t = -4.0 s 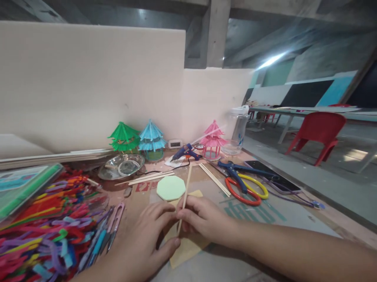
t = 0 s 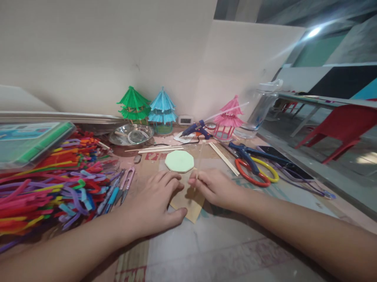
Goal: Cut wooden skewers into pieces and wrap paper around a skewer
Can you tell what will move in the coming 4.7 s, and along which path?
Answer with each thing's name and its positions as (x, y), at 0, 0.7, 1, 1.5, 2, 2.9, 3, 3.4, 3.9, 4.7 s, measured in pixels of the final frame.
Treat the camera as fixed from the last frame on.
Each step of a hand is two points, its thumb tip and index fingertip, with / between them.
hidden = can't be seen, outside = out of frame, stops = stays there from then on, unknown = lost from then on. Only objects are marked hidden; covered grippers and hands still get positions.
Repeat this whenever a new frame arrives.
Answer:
wooden skewer: (197, 174) (199, 178) (196, 179) (198, 185) (209, 154) (218, 150) (234, 134) (227, 150) (229, 157) (228, 159)
left hand: (181, 210)/(181, 195) (181, 208)/(181, 196) (181, 208)/(180, 196) (181, 207)/(181, 195) (182, 200)/(183, 191) (173, 180)/(180, 186) (173, 182)/(180, 184) (175, 185)/(180, 185) (177, 186)/(181, 188) (178, 195)/(180, 193)
right hand: (190, 187)/(190, 195) (186, 189)/(189, 199) (185, 192)/(190, 204) (187, 194)/(189, 203) (199, 156)/(200, 168) (205, 154)/(201, 161) (217, 136)/(211, 144) (217, 144)/(228, 161) (217, 153)/(226, 159) (223, 139)/(231, 147)

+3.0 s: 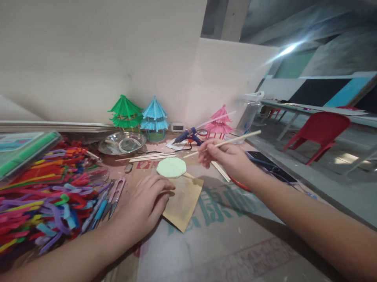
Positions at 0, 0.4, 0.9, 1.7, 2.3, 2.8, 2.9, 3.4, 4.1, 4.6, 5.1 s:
wooden skewer: (221, 144) (218, 157) (220, 164) (219, 166) (219, 166) (218, 167) (218, 167) (209, 160) (215, 170) hidden hidden
left hand: (165, 192)/(172, 194) (167, 196)/(172, 195) (169, 196)/(173, 198) (170, 206)/(172, 204) (169, 206)/(173, 204) (170, 205)/(174, 203) (170, 205)/(174, 203) (167, 206)/(172, 203) (167, 207)/(172, 205) stops
right hand: (206, 146)/(201, 153) (208, 152)/(219, 168) (208, 161)/(218, 166) (213, 147)/(221, 155) (208, 155)/(214, 156) (206, 159)/(210, 162) (207, 158)/(211, 161) (198, 149)/(206, 155) (204, 162)/(204, 156) (175, 156)/(174, 159) (159, 157)/(158, 161)

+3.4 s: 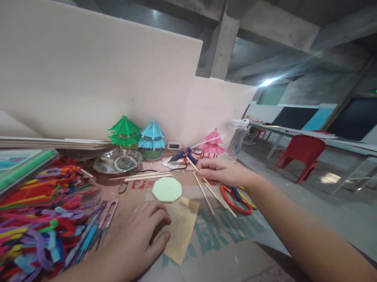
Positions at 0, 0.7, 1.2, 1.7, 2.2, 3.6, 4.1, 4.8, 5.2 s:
wooden skewer: (207, 183) (212, 191) hidden hidden hidden hidden hidden hidden hidden
wooden skewer: hidden (149, 178) (149, 178) (143, 180) (181, 185) (180, 205) (195, 196) (190, 192) (191, 190)
left hand: (164, 231)/(170, 228) (164, 233)/(169, 230) (165, 234)/(168, 231) (164, 235)/(168, 232) (168, 233)/(170, 229) (166, 232)/(173, 228) (168, 233)/(172, 230) (172, 233)/(172, 227) (172, 234)/(172, 227)
right hand: (196, 172)/(204, 177) (201, 183)/(201, 176) (174, 176)/(172, 179) (157, 176)/(156, 180) (176, 183)/(182, 194) (172, 218)/(171, 227) (187, 196)/(180, 196) (181, 188)/(185, 199) (180, 200)/(182, 205)

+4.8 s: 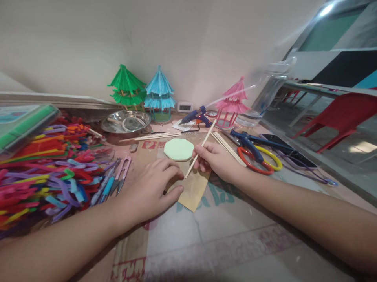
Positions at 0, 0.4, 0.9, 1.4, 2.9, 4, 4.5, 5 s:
wooden skewer: (201, 148) (203, 144) (201, 175) (203, 167) (205, 146) stops
left hand: (181, 185)/(181, 181) (181, 186)/(181, 181) (185, 194)/(179, 186) (183, 195)/(180, 185) (183, 180)/(187, 184) (178, 181)/(181, 184) (179, 181)/(183, 185) (182, 176)/(184, 182)
right hand: (190, 146)/(194, 156) (189, 156)/(192, 162) (189, 182)/(188, 191) (191, 178)/(191, 186) (188, 154)/(193, 161) (186, 161)/(193, 164) (192, 156)/(193, 162) (191, 155)/(194, 161)

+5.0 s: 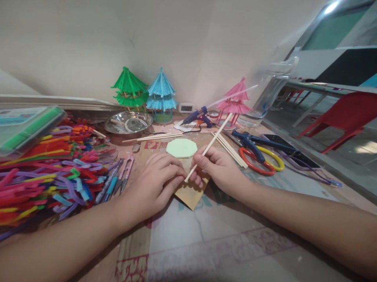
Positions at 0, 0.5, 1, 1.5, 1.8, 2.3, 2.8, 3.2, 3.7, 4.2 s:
wooden skewer: (208, 147) (208, 148) (207, 148) (207, 148) (208, 147) (207, 149) (207, 148) (212, 143) (188, 181) (197, 166)
left hand: (183, 176)/(186, 182) (182, 178)/(184, 181) (175, 178)/(179, 184) (185, 181)/(185, 186) (181, 177)/(185, 180) (178, 179)/(180, 183) (173, 177)/(178, 182) (182, 176)/(182, 182) (187, 198)/(186, 179) (188, 198)/(186, 181)
right hand: (192, 155)/(195, 161) (188, 158)/(196, 160) (191, 157)/(194, 163) (191, 156)/(195, 163) (191, 155)/(195, 159) (187, 160)/(194, 162) (192, 156)/(195, 163) (196, 149)/(198, 163) (187, 184)/(188, 190) (188, 178)/(189, 189)

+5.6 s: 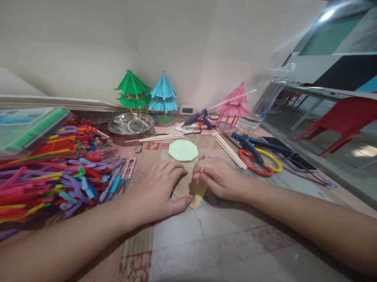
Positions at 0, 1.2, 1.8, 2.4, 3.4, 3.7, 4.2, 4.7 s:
wooden skewer: (199, 179) (203, 152) (212, 146) (205, 153) (211, 147) (211, 148) stops
left hand: (188, 197)/(188, 179) (190, 182)/(188, 184) (187, 178)/(188, 180) (179, 179)/(181, 185) (183, 177)/(186, 180) (183, 177)/(187, 181) (179, 179)/(180, 184) (187, 180)/(189, 182)
right hand: (193, 175)/(195, 185) (198, 152)/(199, 160) (200, 150)/(202, 157) (195, 161)/(196, 164) (199, 152)/(199, 158) (198, 152)/(198, 159) (195, 159)/(196, 163) (201, 152)/(199, 160)

